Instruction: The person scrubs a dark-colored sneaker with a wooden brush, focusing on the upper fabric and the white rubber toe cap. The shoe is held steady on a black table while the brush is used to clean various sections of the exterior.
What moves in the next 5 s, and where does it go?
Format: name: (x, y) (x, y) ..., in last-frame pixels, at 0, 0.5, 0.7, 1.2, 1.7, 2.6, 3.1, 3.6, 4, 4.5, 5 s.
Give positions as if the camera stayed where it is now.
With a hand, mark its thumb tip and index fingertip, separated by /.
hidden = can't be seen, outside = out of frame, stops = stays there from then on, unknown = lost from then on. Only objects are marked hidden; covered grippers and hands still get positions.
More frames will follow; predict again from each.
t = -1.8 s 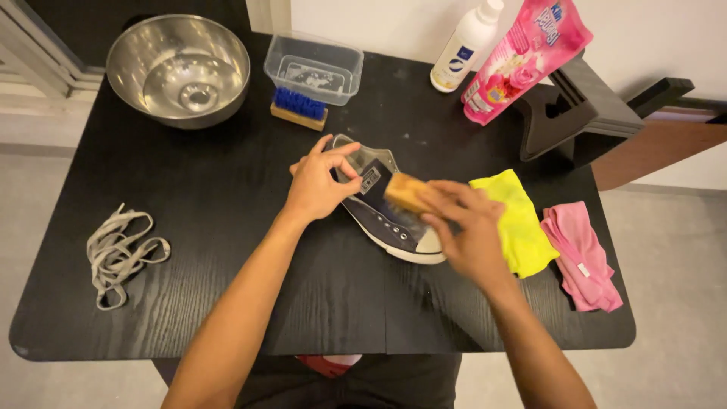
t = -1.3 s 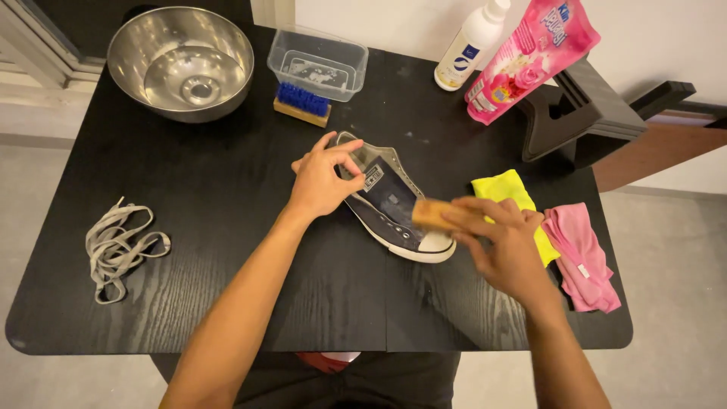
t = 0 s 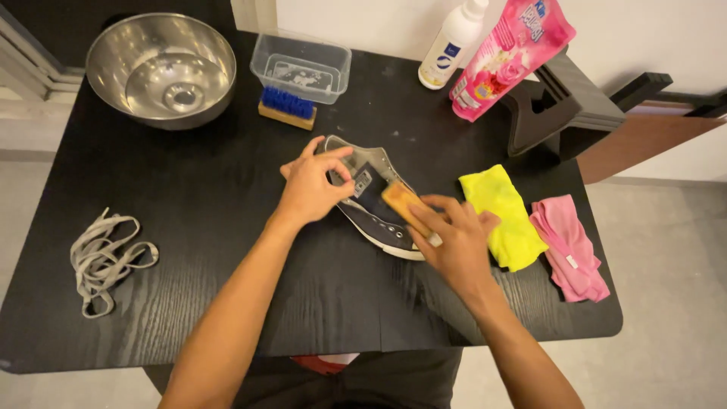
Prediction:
dark canvas sneaker with white toe cap: (381, 204) (379, 204) (378, 201) (377, 202) (366, 204) (383, 195) (382, 193) stops
wooden brush with tan bristles: (410, 209) (431, 205) (427, 220) (446, 217) (405, 202) (393, 208) (409, 197) (411, 178) (411, 177) (416, 178) (430, 173)
left hand: (353, 185)/(348, 183) (353, 181)/(348, 181) (352, 181)/(346, 179) (345, 183)/(340, 181) (317, 232)/(301, 160) (350, 248)/(325, 193) (352, 248)/(325, 195) (353, 243)/(326, 192) stops
right hand: (413, 230)/(409, 212) (439, 229)/(433, 207) (437, 243)/(426, 219) (455, 235)/(450, 219) (414, 219)/(412, 198) (398, 229)/(394, 198) (419, 215)/(412, 190) (421, 195)/(411, 169) (421, 191)/(413, 166) (426, 197)/(420, 169) (441, 192)/(438, 166)

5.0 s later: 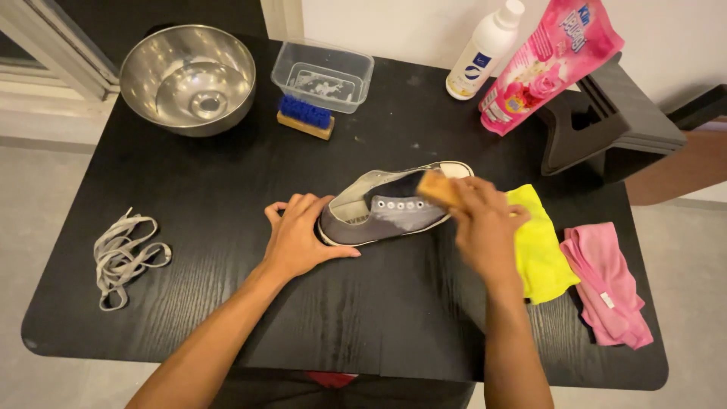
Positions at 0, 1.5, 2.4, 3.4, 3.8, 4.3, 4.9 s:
wooden brush with tan bristles: (444, 191) (437, 193) (416, 199) (422, 211) (427, 210) (442, 202) (429, 205)
left hand: (358, 258)/(334, 202) (364, 273)/(336, 227) (363, 266)/(339, 220) (355, 252)/(335, 207) stops
right hand: (455, 212)/(453, 184) (417, 206)/(443, 180) (401, 216)/(413, 187) (406, 230)/(420, 199) (409, 229)/(421, 198) (423, 219)/(439, 192) (415, 220)/(426, 192)

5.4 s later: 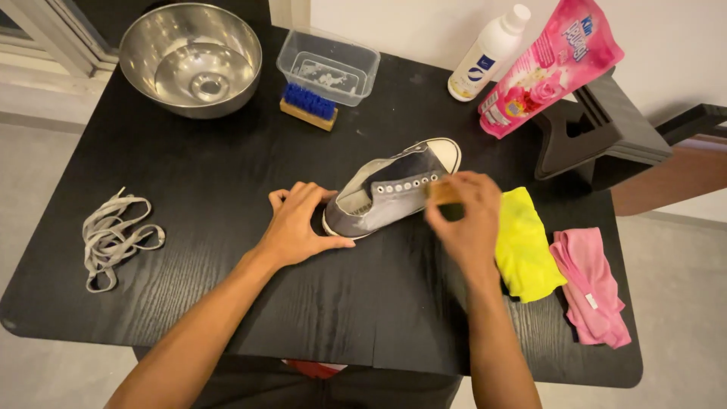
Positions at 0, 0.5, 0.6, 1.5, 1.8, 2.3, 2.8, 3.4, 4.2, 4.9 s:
wooden brush with tan bristles: (445, 193) (410, 188) (384, 203) (420, 194) (416, 194) (415, 202) (409, 213) (374, 228) (383, 262) (390, 247)
left hand: (354, 249)/(336, 198) (360, 256)/(341, 204) (359, 255)/(342, 204) (359, 252)/(341, 200) (354, 247)/(339, 196) (350, 247)/(341, 192) (351, 240)/(338, 191) (351, 239)/(337, 190) (356, 255)/(362, 214) (355, 250)/(361, 218)
right hand: (429, 204)/(442, 179) (396, 201)/(408, 176) (371, 217)/(379, 186) (401, 206)/(417, 184) (400, 208)/(415, 180) (399, 219)/(411, 188) (391, 232)/(407, 202) (357, 253)/(370, 224) (369, 291)/(383, 265) (374, 275)/(394, 251)

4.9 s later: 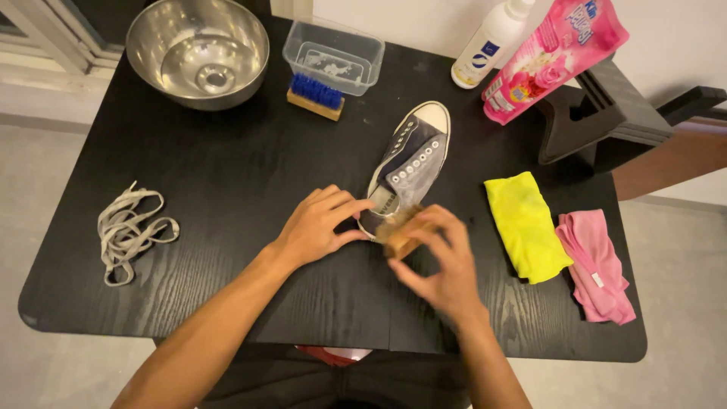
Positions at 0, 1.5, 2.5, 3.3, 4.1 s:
wooden brush with tan bristles: (404, 233) (420, 190) (446, 161) (454, 164) (406, 242)
left hand: (369, 237)/(375, 205) (356, 229)/(356, 179) (349, 227)/(359, 181) (358, 236)/(360, 185) (366, 247)/(372, 203)
right hand: (389, 260)/(409, 236) (406, 211)/(415, 182) (431, 171)/(444, 148) (436, 180)/(451, 154) (389, 273)/(406, 245)

